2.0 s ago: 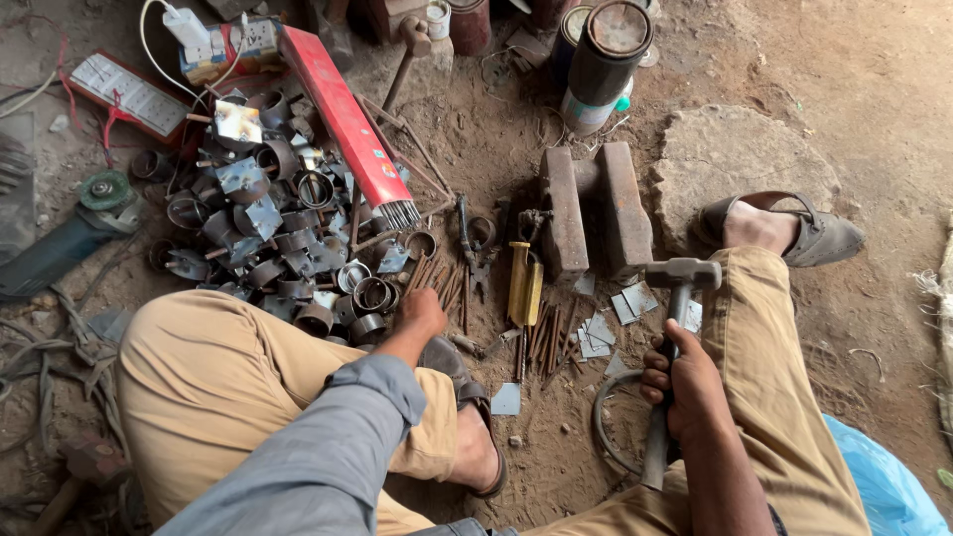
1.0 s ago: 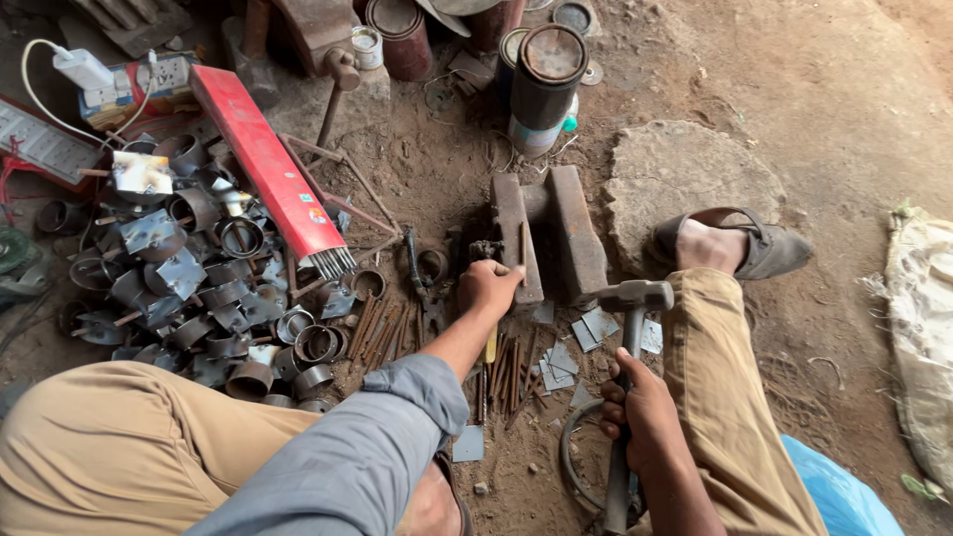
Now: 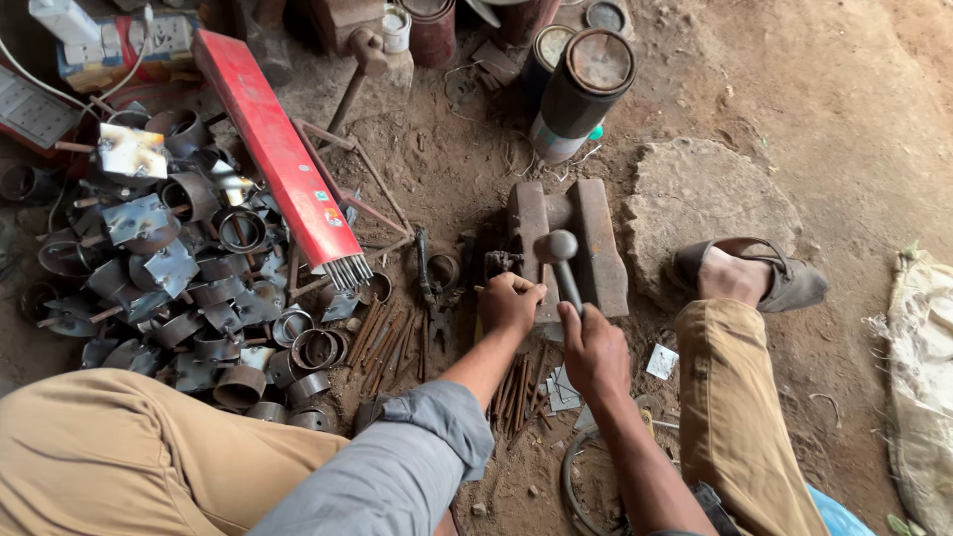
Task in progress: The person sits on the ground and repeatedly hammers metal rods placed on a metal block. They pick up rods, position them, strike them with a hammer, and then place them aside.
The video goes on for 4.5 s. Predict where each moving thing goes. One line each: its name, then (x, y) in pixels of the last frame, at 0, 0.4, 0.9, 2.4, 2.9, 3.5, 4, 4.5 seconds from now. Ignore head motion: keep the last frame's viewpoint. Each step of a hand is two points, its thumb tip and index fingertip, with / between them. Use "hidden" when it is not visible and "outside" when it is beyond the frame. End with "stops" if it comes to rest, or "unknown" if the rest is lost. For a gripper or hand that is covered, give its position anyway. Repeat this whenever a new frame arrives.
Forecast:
metal hammer: (573, 304) (591, 309) (581, 307) (680, 384) (695, 388) (694, 390) (683, 389) (669, 389)
short rusty metal rod: (542, 274) (544, 266) (543, 266) (533, 267) (520, 264) (513, 261) (530, 303) hidden
left hand: (545, 286)/(534, 295) (545, 288)/(534, 296) (547, 286)/(534, 293) (523, 272)/(509, 277) (523, 275)/(510, 278) (510, 269)/(509, 274) (528, 332)/(524, 329) (421, 351)/(414, 344)
right hand: (568, 309)/(570, 338) (584, 312)/(582, 334) (577, 312)/(577, 340) (671, 380)/(661, 408) (688, 384)/(674, 410) (690, 385)/(670, 410) (676, 381)/(662, 408) (662, 379)/(652, 406)

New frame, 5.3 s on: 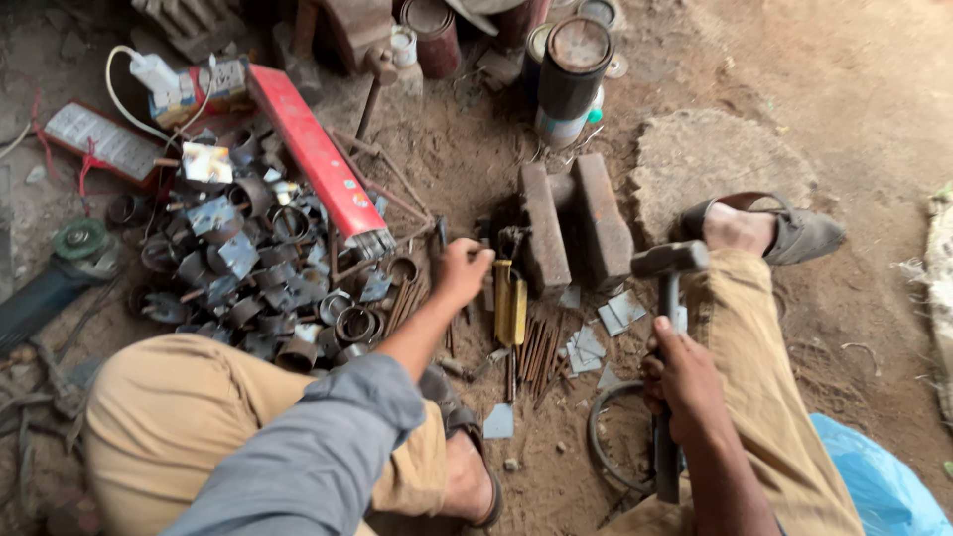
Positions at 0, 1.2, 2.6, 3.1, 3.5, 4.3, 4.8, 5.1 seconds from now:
metal hammer: (667, 331) (624, 316) (601, 269) (661, 302) (664, 333) (667, 330) (657, 328) (656, 327)
short rusty metal rod: (487, 271) (546, 251) (550, 252) (549, 249) (547, 251) (502, 340) hidden hidden
short rusty metal rod: hidden hidden hidden hidden hidden hidden (438, 307) (478, 283)
left hand: (491, 245)/(483, 244) (557, 272)/(538, 263) (560, 274)/(546, 269) (557, 265)/(547, 262) (551, 256)/(540, 255) (505, 329)/(494, 341) (471, 324)/(441, 318) (487, 292)/(487, 291)
right hand: (662, 325)/(651, 354) (615, 320)/(616, 349) (588, 270)/(593, 294) (654, 306)/(644, 335) (663, 331)/(647, 358) (665, 323)/(655, 354) (656, 324)/(646, 355) (656, 325)/(643, 356)

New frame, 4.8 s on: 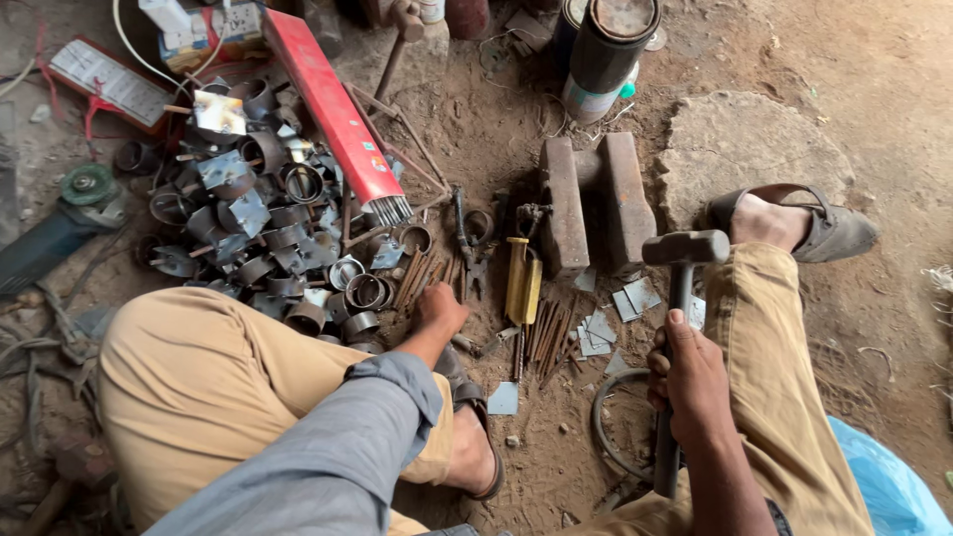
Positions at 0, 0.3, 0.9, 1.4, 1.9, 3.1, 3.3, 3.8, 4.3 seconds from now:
short rusty metal rod: (448, 280) (492, 259) (570, 227) (571, 224) (565, 231) (560, 232) (561, 233) (555, 233) (561, 225)
left hand: (481, 300)/(450, 291) (500, 269)/(500, 268) (558, 228)/(547, 237) (571, 244)/(556, 250) (564, 248)/(556, 259) (570, 241)/(555, 247) (572, 244)/(556, 247) (561, 247)/(551, 241) (562, 242)/(560, 233)

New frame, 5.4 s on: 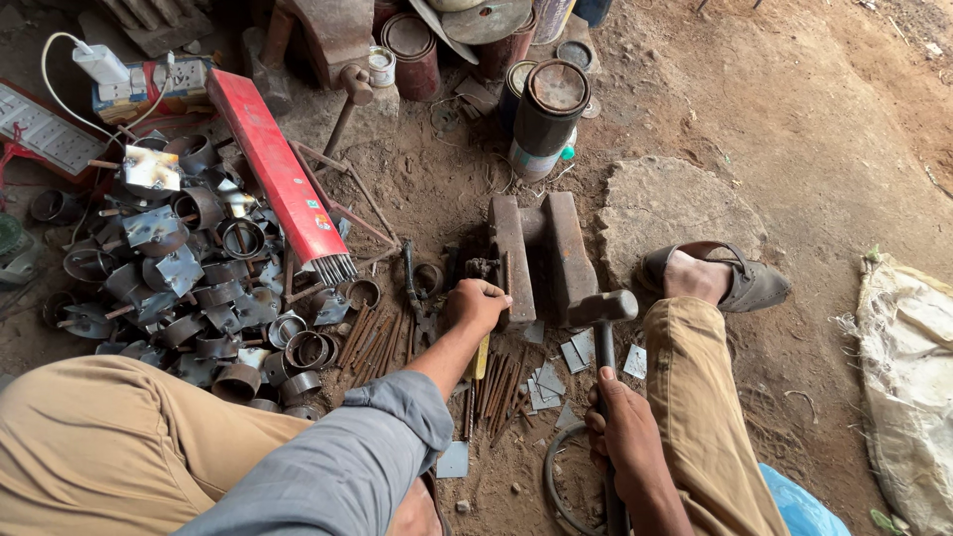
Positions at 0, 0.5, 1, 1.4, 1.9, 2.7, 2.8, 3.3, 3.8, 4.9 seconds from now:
metal hammer: (606, 372) (605, 373) (606, 373) (604, 373) (603, 373) (602, 373) (602, 373) (602, 372) (600, 373) (596, 345)
right hand: (609, 371)/(591, 402) (609, 371)/(592, 404) (608, 371)/(591, 403) (606, 371)/(590, 403) (606, 372)/(590, 402) (603, 372)/(589, 404) (603, 371)/(589, 403) (604, 372)/(590, 404) (602, 372)/(589, 404) (595, 351)/(586, 381)

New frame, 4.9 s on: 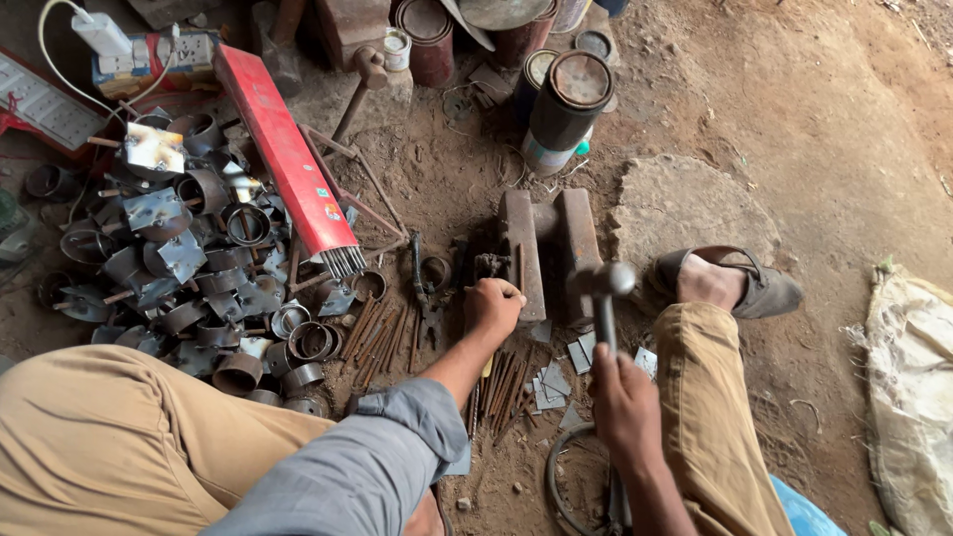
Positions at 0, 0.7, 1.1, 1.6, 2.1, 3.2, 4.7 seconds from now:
metal hammer: (606, 348) (584, 304) (577, 300) (558, 291) (591, 287) (577, 290) (634, 412)
short rusty metal rod: (520, 272) (527, 275) (527, 275) (526, 274) (527, 273) (531, 275) (515, 297)
left hand: (526, 295)/(521, 298) (523, 298)/(525, 300) (517, 298)/(525, 302) (522, 306)/(524, 309) (519, 298)/(523, 303) (531, 300)/(527, 303) (513, 310)/(517, 312)
right hand: (605, 355)/(594, 384) (580, 304)/(575, 332) (572, 302)/(567, 328) (551, 287)/(559, 318) (581, 283)/(584, 317) (572, 287)/(570, 319) (622, 403)/(622, 429)

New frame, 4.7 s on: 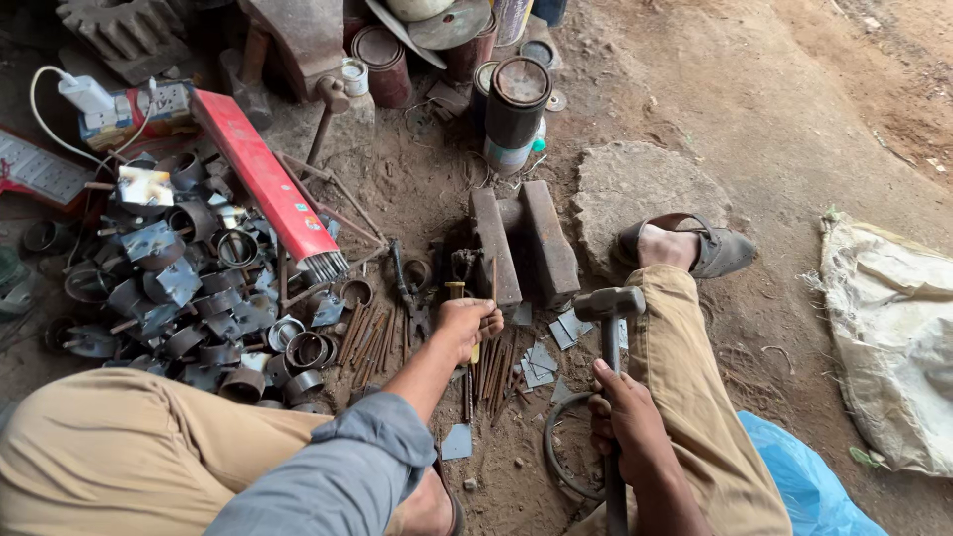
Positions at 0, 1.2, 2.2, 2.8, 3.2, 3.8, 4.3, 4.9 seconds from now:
metal hammer: (610, 369) (600, 369) (594, 366) (586, 363) (592, 363) (584, 365) (616, 312) (539, 275)
short rusty metal rod: hidden hidden (374, 330) (464, 280) (497, 273) (492, 275) (499, 266) (503, 268)
left hand: (494, 299)/(498, 301) (377, 343)/(372, 335) (370, 352)/(381, 341) (470, 285)/(468, 277) (500, 257)/(487, 255) (502, 287)/(488, 275) (503, 288)/(500, 283) (508, 286)/(506, 286)
right hand: (599, 362)/(603, 387) (585, 360)/(590, 385) (578, 363)/(586, 386) (572, 363)/(578, 385) (577, 366)/(588, 386) (570, 369)/(579, 389) (607, 313)/(595, 336) (529, 276)/(537, 299)

